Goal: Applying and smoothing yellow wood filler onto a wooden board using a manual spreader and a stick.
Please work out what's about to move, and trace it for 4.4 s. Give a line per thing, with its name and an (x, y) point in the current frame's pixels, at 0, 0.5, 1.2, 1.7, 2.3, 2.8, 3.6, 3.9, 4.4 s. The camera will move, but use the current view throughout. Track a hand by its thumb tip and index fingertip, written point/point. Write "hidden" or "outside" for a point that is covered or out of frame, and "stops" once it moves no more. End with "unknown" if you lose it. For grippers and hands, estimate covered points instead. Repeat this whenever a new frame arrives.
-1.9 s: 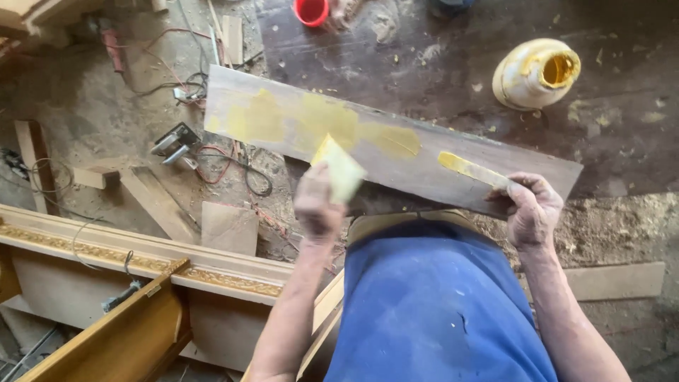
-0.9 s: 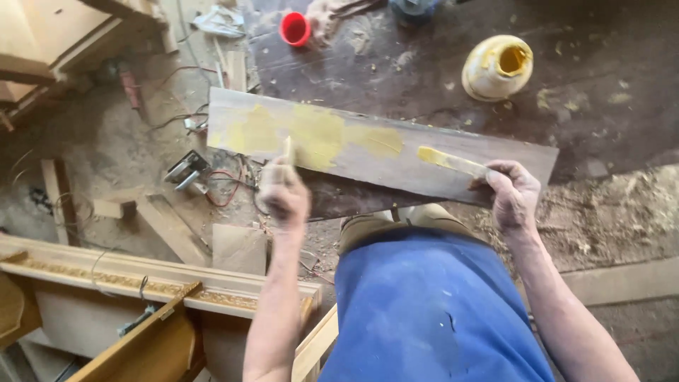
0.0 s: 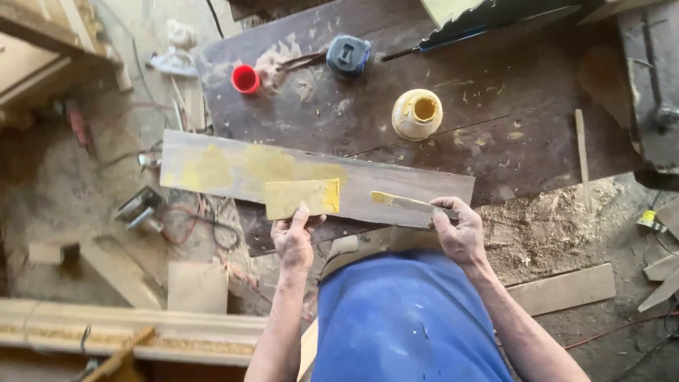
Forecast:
long wooden board with yellow filler patches: (316, 181) (310, 177) (299, 176) (302, 178) (304, 177) (299, 180) (300, 177) (301, 176) (306, 177)
pale yellow rectangular spreader: (302, 198) (293, 208) (336, 206) (322, 211) (310, 197) (370, 211) (325, 200) (353, 201) (406, 216)
flat stick with yellow filler on its tip: (407, 204) (418, 181) (394, 200) (420, 192) (424, 186) (423, 178) stops
left hand: (303, 205)/(301, 200) (293, 216)/(293, 214) (332, 214)/(332, 216) (313, 224)/(312, 223) (312, 206)/(313, 203) (372, 226)/(370, 215) (323, 207)/(318, 205) (356, 215)/(353, 212) (392, 231)/(387, 228)
right hand: (433, 208)/(430, 204) (450, 201)/(445, 199) (426, 210)/(419, 207) (454, 195)/(450, 191) (453, 191)/(452, 185) (453, 188)/(453, 182) stops

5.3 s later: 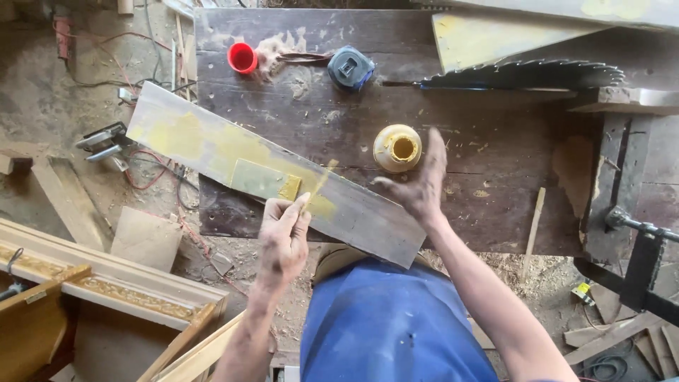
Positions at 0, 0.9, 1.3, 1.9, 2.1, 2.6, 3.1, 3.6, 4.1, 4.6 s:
flat stick with yellow filler on its tip: (317, 188) (350, 198) (361, 206) (344, 194) (347, 203) (346, 208) (334, 229) (326, 228) (386, 205) (465, 177)
cream plastic jar of yellow filler: (398, 149) (381, 193) (384, 192) (378, 189) (374, 196) (400, 200) (397, 214) (420, 186) (409, 191) (455, 164)
left hand: (308, 211)/(311, 199) (321, 225)/(325, 226) (328, 237)/(333, 240) (318, 213)/(321, 221) (328, 210)/(333, 221) (316, 218)/(317, 221) (312, 250)/(313, 244) (310, 255)/(316, 244) (382, 224)/(371, 228) (252, 181)/(223, 176)
right hand: (380, 183)/(429, 134) (387, 209)/(383, 170) (390, 210)/(382, 168) (383, 206)/(375, 167) (383, 212)/(372, 173) (403, 219)/(400, 178) (400, 234)/(400, 193) (403, 207)/(433, 166) (399, 210)/(421, 171) (434, 190)/(487, 159)

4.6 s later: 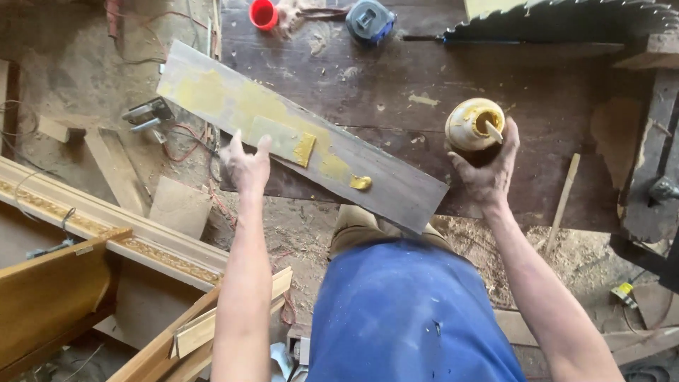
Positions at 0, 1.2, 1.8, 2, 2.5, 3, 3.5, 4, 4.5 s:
long wooden board with yellow filler patches: (299, 138) (266, 107) stops
pale yellow rectangular spreader: (281, 141) (310, 169) (330, 163) (338, 165) (314, 151) (312, 169) (318, 159) (292, 133) (325, 182)
left hand: (270, 140)/(243, 134) (305, 182)/(308, 168) (330, 177)/(331, 164) (331, 178)/(332, 164) (320, 158)/(325, 155) (311, 184)/(313, 168) (303, 176)/(314, 163) (284, 151)/(290, 134) (321, 193)/(331, 182)
right hand: (452, 154)/(512, 119) (362, 234)/(384, 184) (356, 233)/(385, 184) stops

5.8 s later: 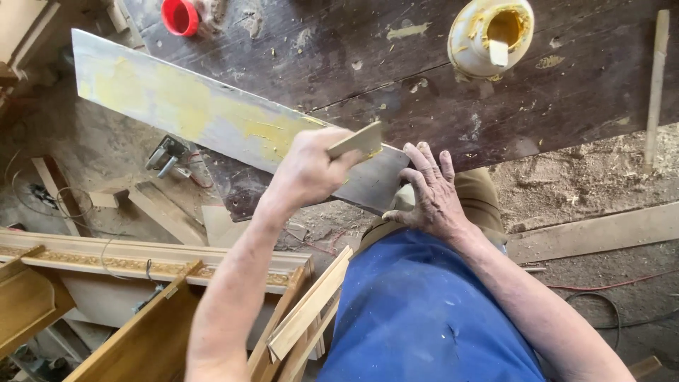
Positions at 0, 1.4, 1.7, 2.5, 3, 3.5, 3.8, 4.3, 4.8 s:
pale yellow rectangular spreader: (355, 141) (371, 241) (355, 229) (341, 211) (274, 185) (191, 150) (228, 144) (220, 133) (330, 173)
left hand: (347, 150)/(354, 156) (369, 253)/(378, 234) (359, 241)/(365, 222) (343, 228)/(337, 205) (281, 205)/(280, 184) (204, 149)/(200, 146) (229, 151)/(212, 142) (221, 146)/(212, 133) (321, 180)/(327, 167)
right hand: (385, 220)/(401, 175) (410, 191)/(418, 185) (410, 191)/(419, 187) stops

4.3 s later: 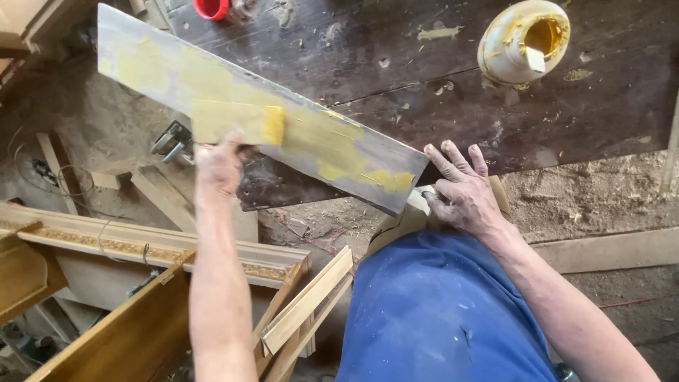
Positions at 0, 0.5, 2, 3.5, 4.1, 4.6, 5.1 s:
pale yellow rectangular spreader: (239, 123) (350, 171) (355, 175) (419, 218) (414, 215) (402, 217) (394, 210)
left hand: (239, 137)/(231, 123) (340, 177)/(346, 164) (350, 182)/(360, 167) (408, 218)/(418, 207) (403, 217)/(413, 202) (392, 224)/(402, 206) (375, 204)/(381, 194)
right hand: (425, 192)/(439, 194) (425, 192)/(438, 193) (425, 194)/(435, 193) (407, 226)/(414, 220) (410, 223)/(408, 213) (411, 223)/(412, 213) (418, 217)/(416, 212)

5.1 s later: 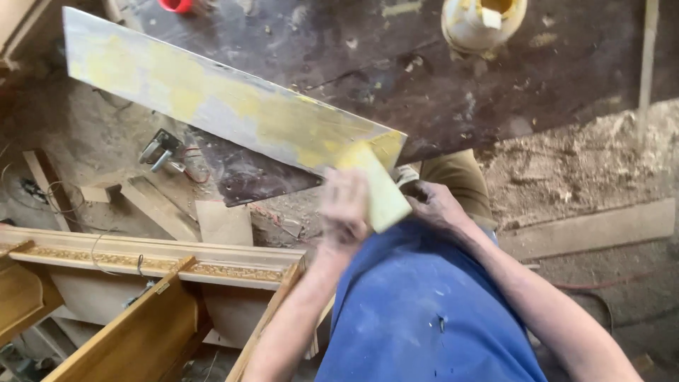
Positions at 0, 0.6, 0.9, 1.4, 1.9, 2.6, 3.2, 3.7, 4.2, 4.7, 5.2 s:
long wooden board with yellow filler patches: (236, 104) (226, 103) (235, 106) (240, 112) (241, 104) (244, 112) (243, 107) (267, 109) (288, 106) (295, 116) (293, 113)
pale yellow rectangular spreader: (373, 188) (335, 136) (241, 155) (268, 171) (336, 205) (265, 168) (294, 133) (174, 121) (208, 128) (208, 159) (203, 158)
left hand: (354, 183)/(360, 172) (334, 159)/(328, 157) (270, 156)/(246, 161) (288, 173)/(275, 164) (327, 198)/(328, 191) (293, 174)/(292, 181) (297, 144)/(285, 124) (205, 127)/(209, 138) (220, 136)/(220, 131) (208, 156)/(194, 142) (202, 154)/(200, 145)
right hand: (402, 197)/(399, 193) (405, 198)/(401, 190) (413, 189)/(411, 183) (400, 197)/(397, 187) (387, 197)/(384, 200) (387, 195)/(385, 196) (389, 199)/(386, 193) (409, 195)/(409, 183) (417, 187)/(421, 167) (419, 179)/(424, 170) (415, 175)/(423, 165)

